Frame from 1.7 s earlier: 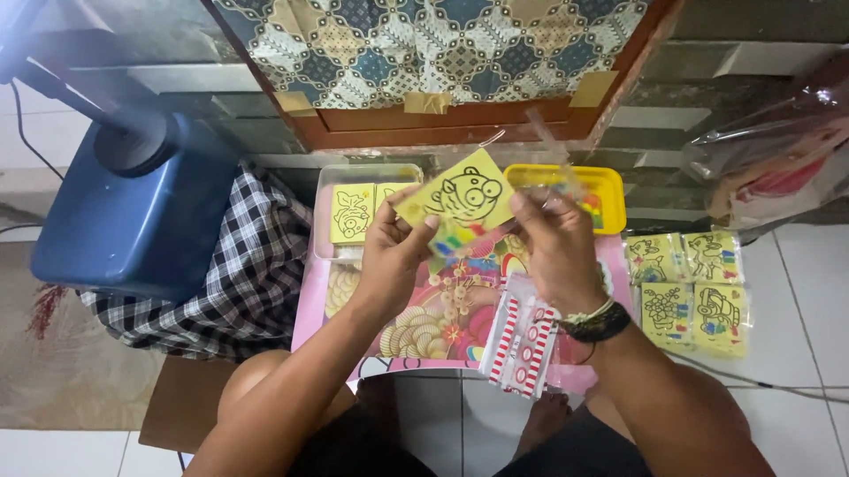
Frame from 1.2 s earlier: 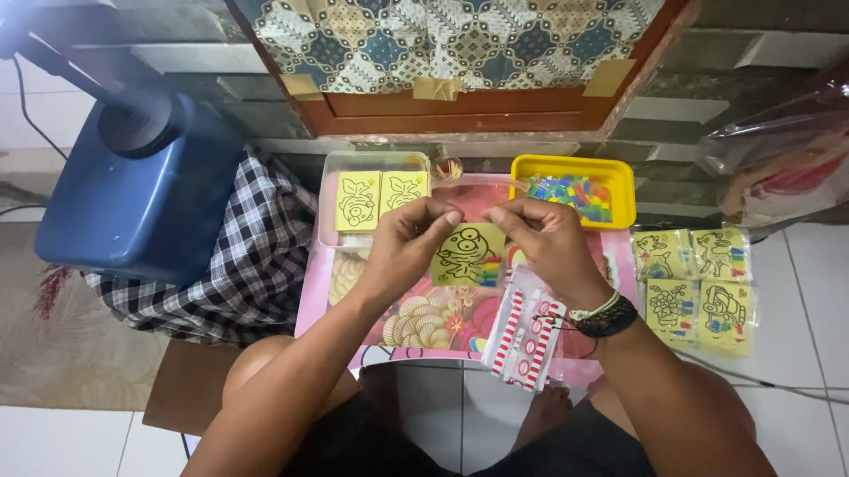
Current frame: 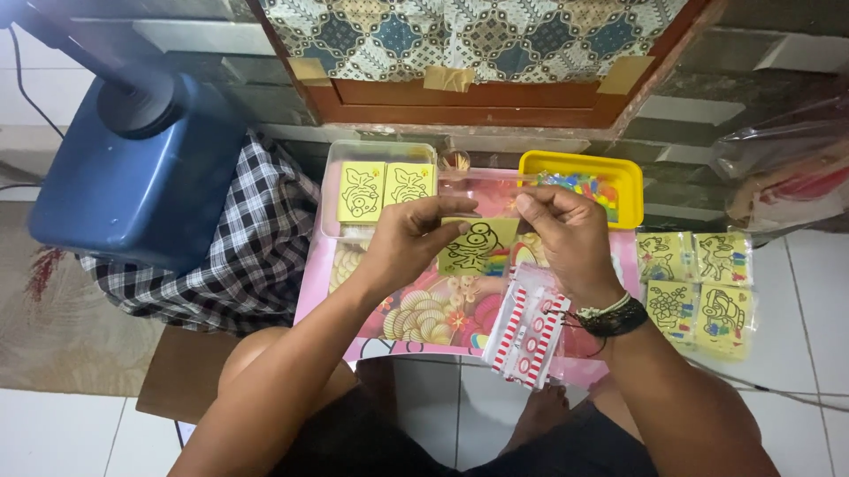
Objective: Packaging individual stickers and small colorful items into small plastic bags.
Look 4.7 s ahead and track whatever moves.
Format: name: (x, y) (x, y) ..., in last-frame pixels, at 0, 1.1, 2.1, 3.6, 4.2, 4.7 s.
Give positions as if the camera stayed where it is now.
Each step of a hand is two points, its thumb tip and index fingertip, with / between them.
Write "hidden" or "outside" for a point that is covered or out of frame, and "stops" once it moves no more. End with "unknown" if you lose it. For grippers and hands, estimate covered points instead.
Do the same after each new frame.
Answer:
bagged yellow fish card kit: (475, 245) (465, 244) (467, 232) (698, 338) (709, 334) (698, 304)
left hand: (467, 229)/(479, 206) (452, 232)/(461, 212) (444, 214)/(442, 201) (447, 208)/(449, 200) (470, 235)/(473, 226) (483, 332)/(501, 315)
right hand: (524, 200)/(518, 192) (504, 231)/(499, 214) (488, 227)/(494, 226) (723, 349)/(730, 348) (728, 322)/(743, 332) (563, 262)/(551, 258)

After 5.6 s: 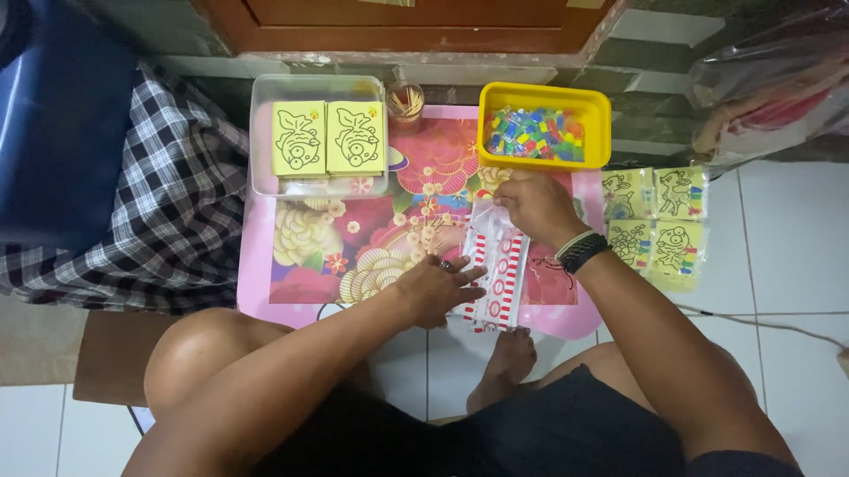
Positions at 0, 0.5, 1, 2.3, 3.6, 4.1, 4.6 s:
small clear plastic bag: (497, 232) (538, 171) (481, 137) (429, 177) (402, 211) (316, 231) (305, 232)
left hand: (440, 321)/(481, 295) (448, 318)/(482, 285) (406, 125)/(357, 61) (403, 139)/(398, 152) (389, 225)/(397, 217) (295, 221)/(301, 214) (286, 203)/(294, 200)
right hand: (504, 199)/(499, 203) (557, 128)/(553, 128) (534, 106)/(531, 112) (451, 179)/(431, 153) (411, 225)/(407, 222) (403, 169)/(393, 143) (399, 136)/(399, 139)

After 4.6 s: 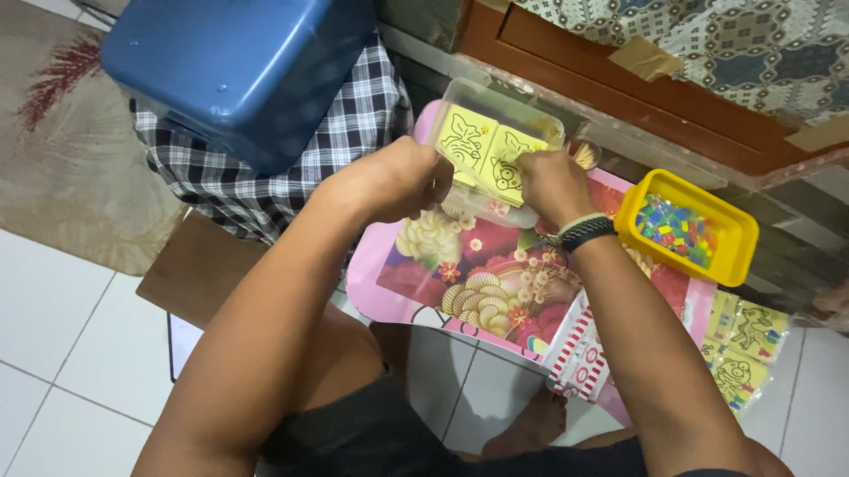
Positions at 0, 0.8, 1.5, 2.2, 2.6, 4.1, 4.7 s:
small clear plastic bag: (438, 232) (503, 244) (534, 259) (552, 260) (590, 247) (600, 250) (567, 213)
yellow fish picture card: (511, 164) (701, 228) (641, 248) (625, 273) (692, 266) (664, 275) (611, 236)
left hand: (433, 199)/(440, 200) (494, 222)/(498, 227) (527, 242)/(580, 204) (560, 253)/(591, 213) (594, 247)/(620, 187) (587, 237)/(640, 185) (562, 212)/(586, 188)
right hand: (528, 175)/(525, 177) (706, 242)/(741, 200) (645, 245)/(649, 232) (608, 253)/(616, 237) (652, 217)/(669, 208) (638, 219)/(639, 207) (668, 231)/(667, 226)

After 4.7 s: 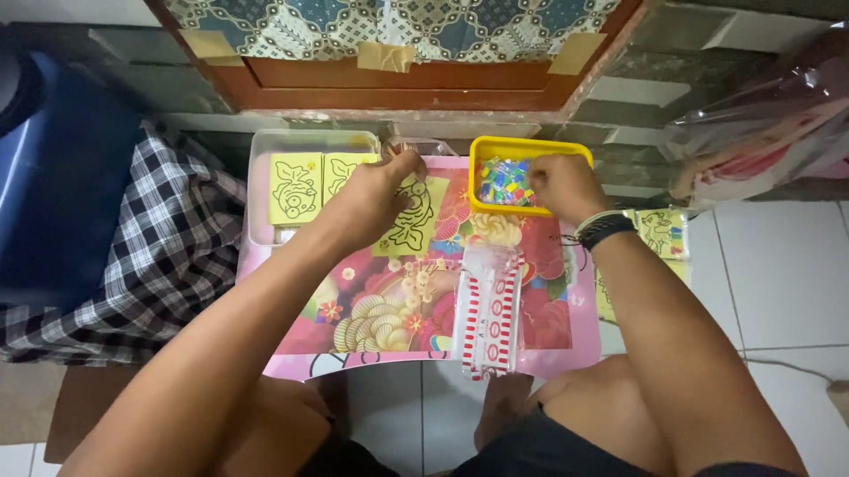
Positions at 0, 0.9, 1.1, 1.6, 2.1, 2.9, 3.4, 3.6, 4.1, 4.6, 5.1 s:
small clear plastic bag: (411, 205) (410, 208) (415, 211) (423, 226) (425, 230) (412, 236) (416, 232) (428, 197) (431, 194) (428, 190) (433, 147)
yellow fish picture card: (411, 217) (411, 218) (416, 221) (422, 234) (423, 237) (409, 242) (414, 236) (423, 202) (424, 204) (422, 197) (424, 156)
strip of colorful packets: hidden (536, 136) (521, 120) (494, 149) (454, 172) (441, 228) (443, 207) (443, 198) (448, 206) (448, 220) (422, 187)
left hand: (408, 205)/(416, 177) (409, 206)/(415, 175) (404, 210)/(416, 179) (410, 224)/(421, 194) (426, 228)/(428, 197) (416, 207)/(417, 190) (430, 206)/(421, 179) (427, 206)/(422, 123) (429, 204)/(420, 195) (416, 178)/(412, 194) (434, 206)/(401, 99)
right hand: (533, 183)/(531, 179) (564, 150)/(563, 143) (553, 127)/(567, 107) (527, 138)/(529, 129) (471, 160)/(468, 148) (449, 205)/(448, 205) (439, 221)/(458, 229) (449, 186)/(458, 212) (465, 194)/(468, 183) (458, 201)/(456, 200) (464, 159)/(464, 165)

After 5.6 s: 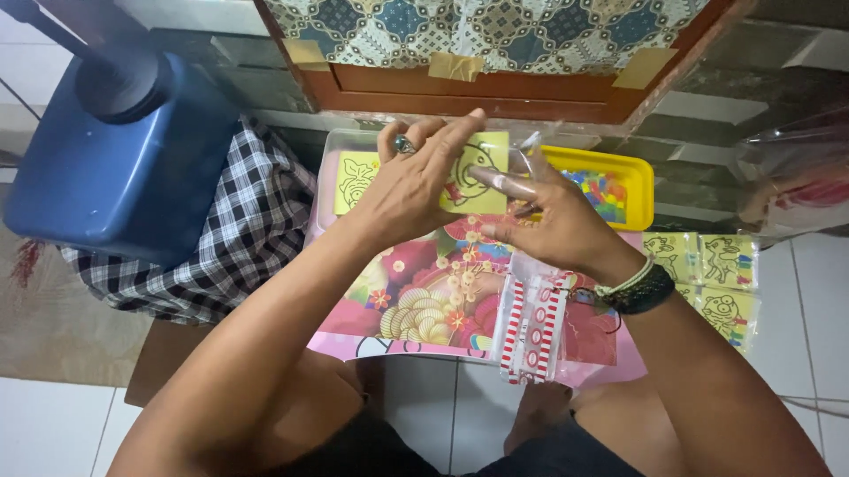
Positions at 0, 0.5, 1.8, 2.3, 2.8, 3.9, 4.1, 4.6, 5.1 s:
small clear plastic bag: (484, 172) (490, 168) (421, 141) (427, 136) (488, 136) (515, 168) (519, 164) (528, 153) (517, 145)
yellow fish picture card: (468, 172) (475, 168) (402, 145) (407, 139) (469, 137) (505, 169) (512, 163) (516, 150) (504, 142)
strip of colorful packets: (452, 195) (462, 196) (389, 172) (394, 167) (450, 159) hidden hidden (495, 182) (481, 173)
left hand: (462, 217)/(477, 113) (467, 220)/(485, 117) (396, 192)/(389, 102) (401, 186)/(394, 92) (450, 165)/(465, 93) (499, 207)/(511, 120) (507, 211)/(515, 110) (485, 147)/(488, 144) (479, 139)/(476, 138)
right hand: (483, 231)/(474, 173) (493, 230)/(482, 215) (465, 138)/(454, 131) (513, 138)/(515, 132) (602, 134)/(600, 122) (514, 186)/(515, 172) (517, 176)/(515, 168) (517, 167)/(525, 157) (531, 165)/(526, 155)

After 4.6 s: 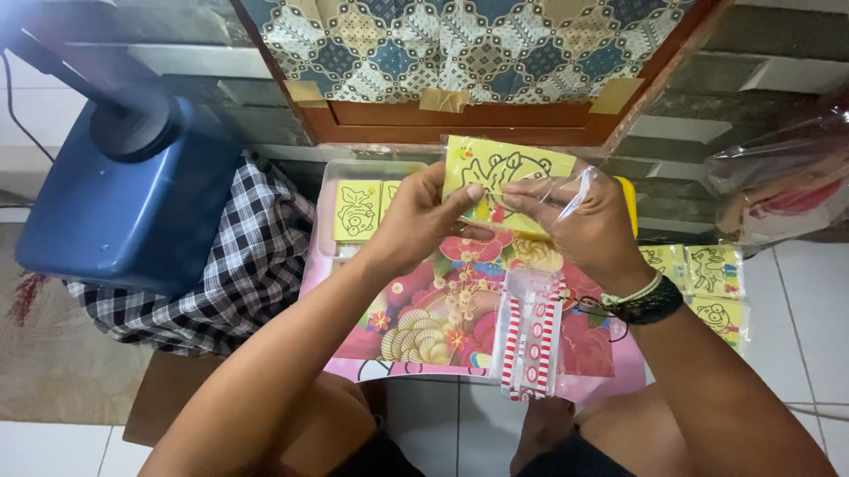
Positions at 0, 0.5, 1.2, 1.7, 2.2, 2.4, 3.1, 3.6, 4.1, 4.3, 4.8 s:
small clear plastic bag: (517, 188) (507, 181) (485, 148) (502, 161) (476, 215) (476, 219) (487, 231) (485, 238) (478, 235) (479, 234) (486, 221)
yellow fish picture card: (507, 186) (495, 179) (467, 148) (487, 173) (470, 225) (472, 228) (485, 235) (483, 245) (476, 239) (477, 237) (485, 222)
strip of colorful packets: (488, 216) (475, 208) (455, 182) (479, 210) (485, 255) (491, 252) (506, 252) (505, 259) (500, 256) (498, 254) (508, 245)
left hand: (477, 184)/(480, 180) (471, 177)/(469, 175) (439, 155)/(430, 154) (468, 187)/(450, 158) (456, 173)/(462, 177) (453, 170)/(464, 189) (485, 198)/(486, 188) (495, 220)/(490, 195) (475, 192)/(475, 179) (477, 185)/(476, 170) (457, 179)/(429, 105)
right hand: (509, 201)/(516, 192) (521, 200)/(516, 190) (547, 172)/(545, 163) (546, 161)/(544, 166) (512, 215)/(504, 217) (519, 206)/(519, 220) (531, 180)/(521, 188) (525, 177)/(522, 198) (514, 199)/(510, 198) (514, 199)/(511, 194) (536, 176)/(530, 184)

